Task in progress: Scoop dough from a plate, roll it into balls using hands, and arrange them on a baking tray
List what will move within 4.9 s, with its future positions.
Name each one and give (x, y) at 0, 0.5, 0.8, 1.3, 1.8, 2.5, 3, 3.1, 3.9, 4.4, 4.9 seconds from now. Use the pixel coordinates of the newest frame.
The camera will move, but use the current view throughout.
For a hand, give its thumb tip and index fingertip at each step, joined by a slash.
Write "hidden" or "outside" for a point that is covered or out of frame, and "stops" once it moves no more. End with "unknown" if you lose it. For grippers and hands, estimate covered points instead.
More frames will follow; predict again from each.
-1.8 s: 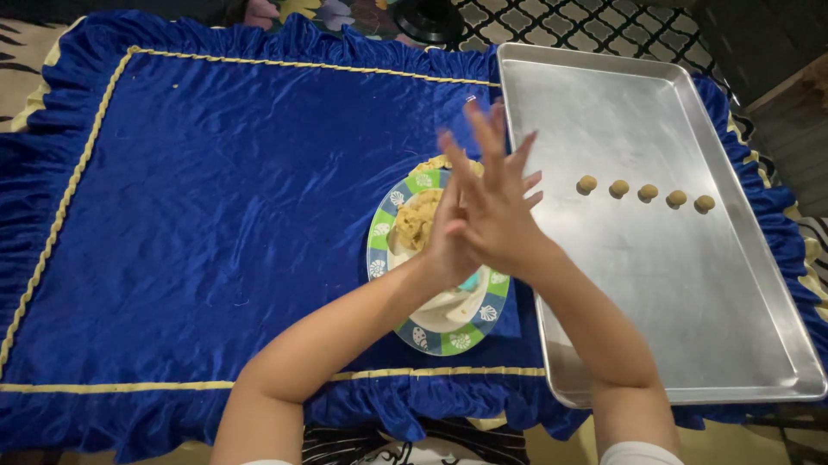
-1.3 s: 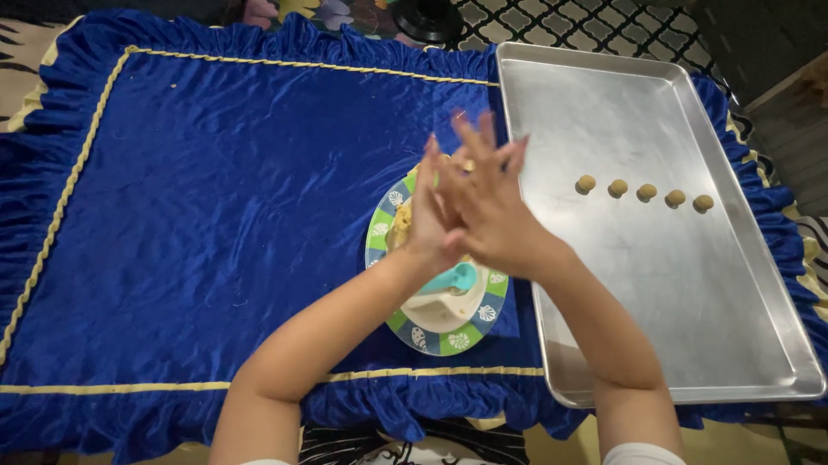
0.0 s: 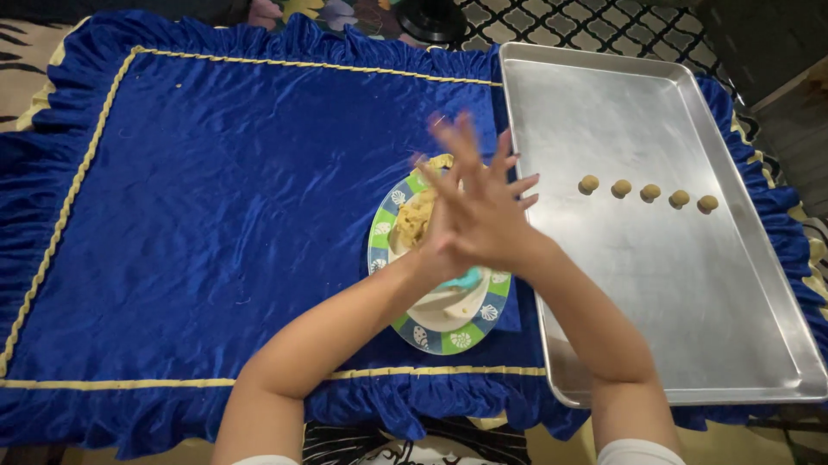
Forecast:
left hand: (448, 170)/(484, 137) (435, 144)/(500, 153) (453, 213)/(480, 145) (425, 173)/(476, 145) (434, 179)/(482, 145) (418, 148)/(483, 139) (420, 174)/(486, 134) (444, 183)/(480, 140) (429, 153)/(493, 140) (459, 211)/(473, 141) (440, 175)/(489, 137)
right hand: (430, 263)/(409, 168) (446, 244)/(430, 150) (437, 257)/(415, 165) (443, 264)/(424, 168) (423, 297)/(394, 205) (434, 267)/(413, 176) (419, 289)/(400, 195) (424, 279)/(402, 189) (418, 294)/(390, 199) (432, 263)/(412, 172) (436, 245)/(420, 164)

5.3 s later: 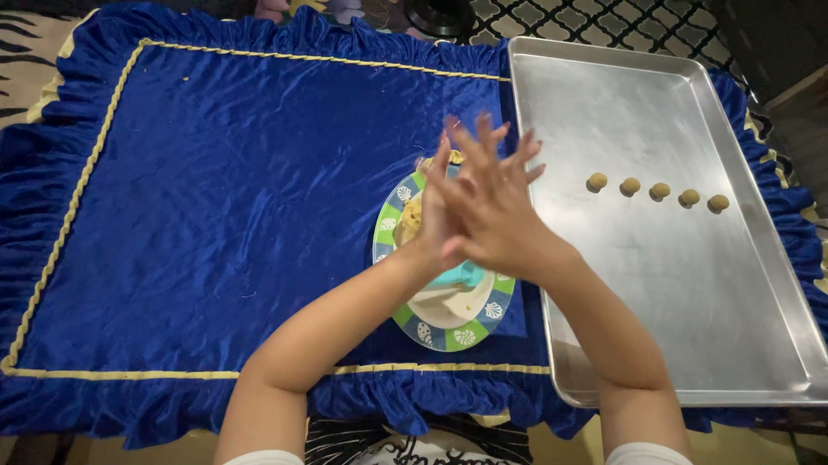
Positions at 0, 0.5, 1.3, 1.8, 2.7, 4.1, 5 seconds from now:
small yellow dough ball: hidden hidden hidden hidden (471, 171) (497, 181) (510, 189)
left hand: (434, 152)/(500, 130) (451, 201)/(470, 139) (475, 182)/(497, 136) (447, 152)/(514, 142) (466, 132)/(479, 107) (515, 187)/(515, 146) (505, 177)/(525, 146)
right hand: (440, 252)/(414, 170) (433, 260)/(398, 182) (439, 241)/(414, 164) (444, 232)/(429, 148) (465, 189)/(469, 154) (493, 179)/(505, 153) (487, 192)/(512, 158)

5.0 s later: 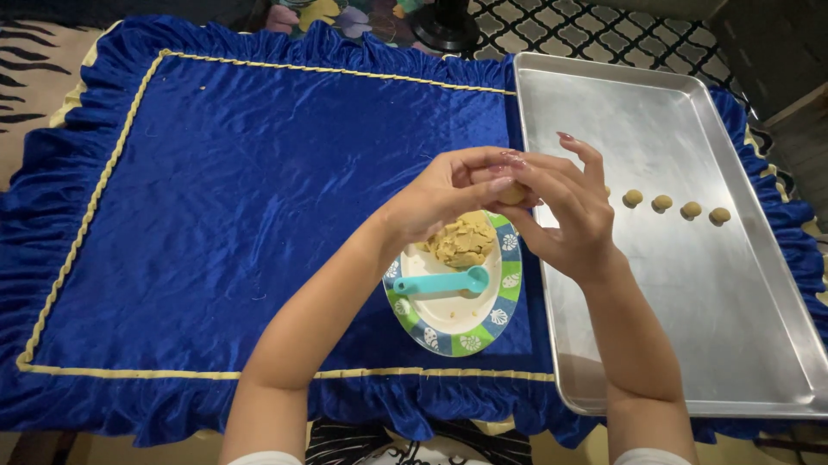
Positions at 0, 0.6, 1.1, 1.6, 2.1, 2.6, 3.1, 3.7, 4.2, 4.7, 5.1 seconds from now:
left hand: (508, 182)/(527, 153) (506, 179)/(536, 145) (504, 181)/(531, 147) (514, 195)/(529, 153) (512, 187)/(531, 157) (508, 181)/(530, 148) (509, 179)/(527, 146) (501, 169)/(530, 148) (495, 169)/(528, 147) (500, 173)/(527, 151) (505, 181)/(528, 153)
right hand: (490, 197)/(514, 164) (494, 194)/(513, 168) (498, 191)/(507, 170) (493, 188)/(498, 173) (494, 186)/(504, 172) (494, 185)/(501, 171) (496, 183)/(505, 169) (493, 188)/(505, 167) (493, 185)/(505, 167) (493, 186)/(505, 168) (487, 187)/(506, 160)

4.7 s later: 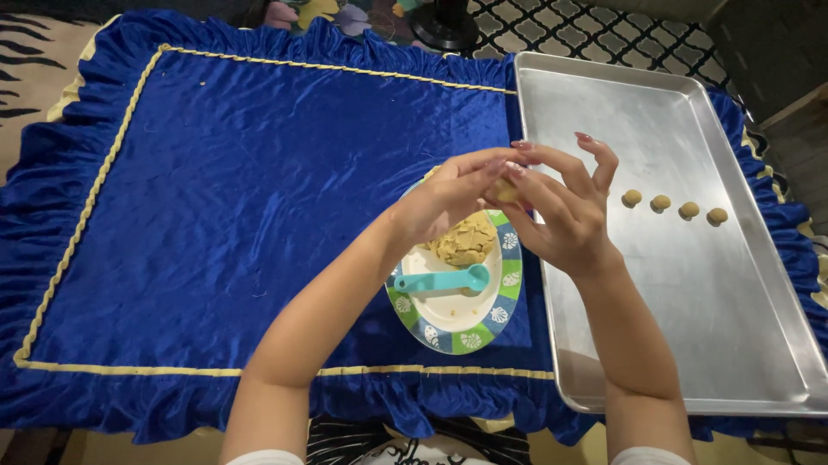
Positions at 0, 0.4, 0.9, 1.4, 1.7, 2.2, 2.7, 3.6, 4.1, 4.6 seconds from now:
small yellow dough ball: (506, 192) (512, 193) (510, 195) (509, 194) (504, 196) (505, 202) (507, 200) (577, 183) (556, 189) (552, 189)
left hand: (502, 173)/(529, 151) (507, 180)/(530, 153) (508, 195)/(529, 145) (509, 204)/(532, 152) (503, 209)/(526, 155) (502, 216)/(527, 160) (502, 210)/(523, 160) (454, 238)/(462, 221) (465, 262)/(476, 246) (466, 262)/(479, 246)
right hand: (494, 185)/(507, 167) (489, 187)/(508, 159) (492, 214)/(496, 171) (481, 221)/(491, 178) (485, 219)/(491, 183) (484, 219)/(489, 186) (496, 210)/(495, 187) (570, 192)/(576, 174) (553, 193)/(556, 178) (545, 199)/(562, 175)

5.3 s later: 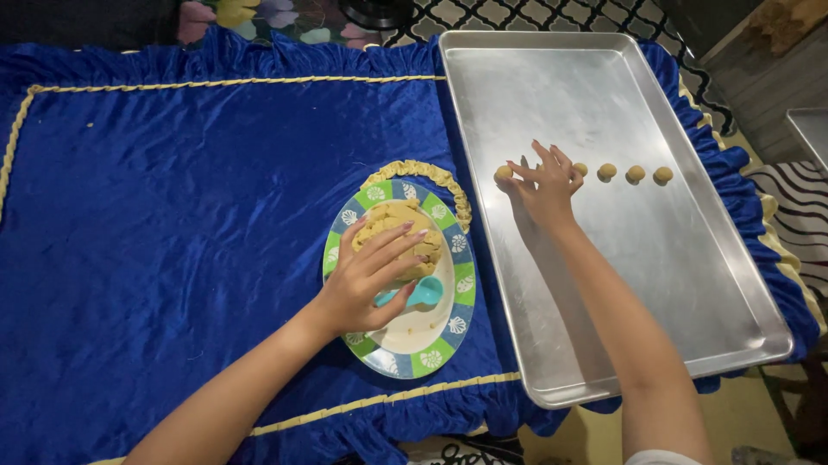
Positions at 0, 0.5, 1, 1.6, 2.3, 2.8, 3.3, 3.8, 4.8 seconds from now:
right hand: (506, 179)/(506, 164) (508, 179)/(505, 163) (499, 178)/(504, 164) (539, 151)/(543, 131) (508, 188)/(508, 163) (553, 166)/(558, 151) (540, 175)/(544, 165) (536, 173)/(539, 161) (577, 171)/(581, 161)

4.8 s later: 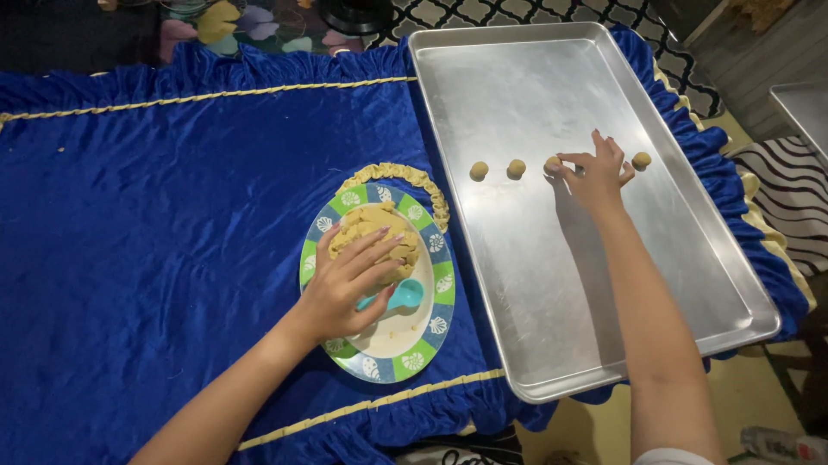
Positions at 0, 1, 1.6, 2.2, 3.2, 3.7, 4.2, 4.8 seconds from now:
left hand: (396, 282)/(404, 263) (396, 284)/(405, 267) (397, 282)/(405, 267) (403, 283)/(409, 268) (406, 281)/(415, 265) (411, 285)/(421, 271) (412, 296)/(427, 278) (412, 294)/(425, 280)
right hand: (554, 165)/(559, 155) (521, 173)/(523, 157) (549, 172)/(553, 157) (591, 158)/(593, 149) (619, 163)/(624, 152) (653, 158)/(662, 152) (639, 157)/(649, 157) (635, 148)/(647, 143)

